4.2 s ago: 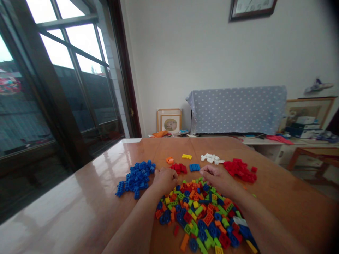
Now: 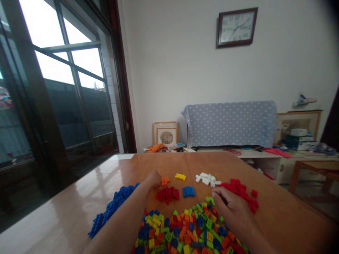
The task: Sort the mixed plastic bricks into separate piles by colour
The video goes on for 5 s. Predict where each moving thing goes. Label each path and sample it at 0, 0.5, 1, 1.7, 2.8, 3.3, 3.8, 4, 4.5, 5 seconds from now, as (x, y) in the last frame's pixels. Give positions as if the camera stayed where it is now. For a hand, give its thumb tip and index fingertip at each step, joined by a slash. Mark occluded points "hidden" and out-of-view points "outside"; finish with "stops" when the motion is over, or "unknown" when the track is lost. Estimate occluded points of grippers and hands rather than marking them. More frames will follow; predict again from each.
small orange brick: hidden hidden hidden hidden hidden (195, 232) (189, 209) (189, 210) (190, 211) (189, 214)
right hand: (214, 194)/(214, 201) (215, 194)/(215, 201) (215, 196)/(214, 202) (208, 205)/(207, 210) outside (202, 237)/(204, 239) (194, 212)/(194, 223) (194, 211)/(194, 225) (194, 213)/(192, 218) (194, 215)/(188, 214)

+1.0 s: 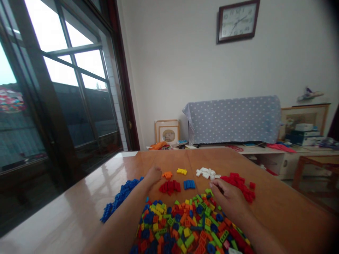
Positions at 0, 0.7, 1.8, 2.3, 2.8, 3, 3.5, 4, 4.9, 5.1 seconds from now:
small orange brick: hidden hidden hidden (194, 217) (188, 197) (188, 198) (189, 199) (188, 201) (164, 170) (164, 171)
right hand: (212, 185)/(211, 192) (206, 194)/(205, 199) (211, 251)/(205, 251) (200, 221)/(202, 223) (192, 199)/(192, 209) (192, 199)/(192, 210) (193, 200)/(191, 205) (192, 201)/(187, 202) (196, 199)/(193, 200) (198, 197)/(196, 203)

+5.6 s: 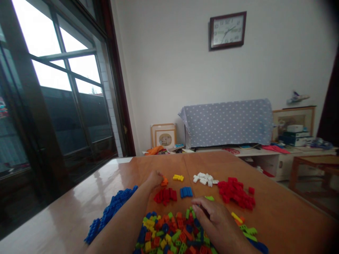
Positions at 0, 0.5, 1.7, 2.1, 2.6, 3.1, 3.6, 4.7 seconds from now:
small orange brick: hidden hidden hidden (182, 217) (180, 215) (188, 206) (191, 206) (189, 208)
left hand: (164, 180)/(163, 179) (159, 180)/(160, 179) (179, 231)/(185, 229) (180, 231)/(185, 227) (181, 225)/(185, 225) (188, 207)/(188, 200) (192, 206)/(193, 198) (190, 213)/(191, 208)
right hand: (196, 207)/(194, 214) (196, 207)/(193, 213) (197, 211)/(194, 216) (197, 212)/(194, 214) (197, 212)/(194, 215) (193, 210)/(190, 216) (194, 207)/(197, 215) (189, 213)/(195, 218)

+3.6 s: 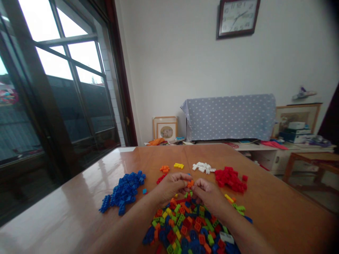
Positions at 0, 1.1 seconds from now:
left hand: (190, 184)/(192, 179) (189, 190)/(190, 187)

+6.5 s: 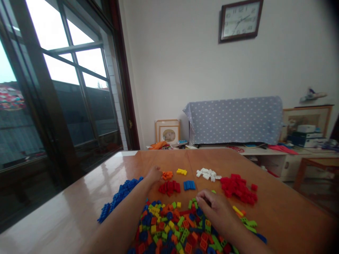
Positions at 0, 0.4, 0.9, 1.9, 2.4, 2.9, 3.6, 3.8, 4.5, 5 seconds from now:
right hand: (199, 198)/(200, 206) (202, 198)/(202, 204) (202, 206)/(197, 203) (202, 215)/(194, 214) (198, 230)/(193, 231) (198, 230)/(195, 230) (194, 223)/(193, 226) (195, 218)/(193, 220) (193, 215)/(191, 217) (192, 216)/(191, 218)

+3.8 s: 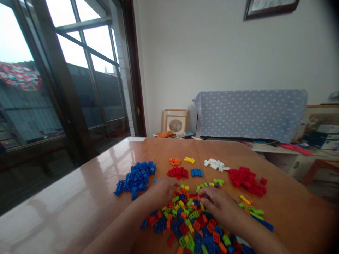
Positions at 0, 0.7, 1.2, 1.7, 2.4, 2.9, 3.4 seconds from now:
small orange brick: hidden hidden hidden (174, 193) (175, 184) (183, 183) (185, 186)
left hand: (175, 187)/(181, 190) (171, 196)/(180, 192) (171, 196)/(179, 195) (172, 197)/(180, 196) (179, 189)/(181, 179) (192, 187)/(189, 179) (194, 190)/(191, 186)
right hand: (204, 200)/(202, 202) (202, 197)/(200, 198) (202, 198)/(200, 200) (201, 199)/(199, 200) (201, 197)/(199, 199) (195, 193)/(194, 196) (194, 194)/(195, 195)

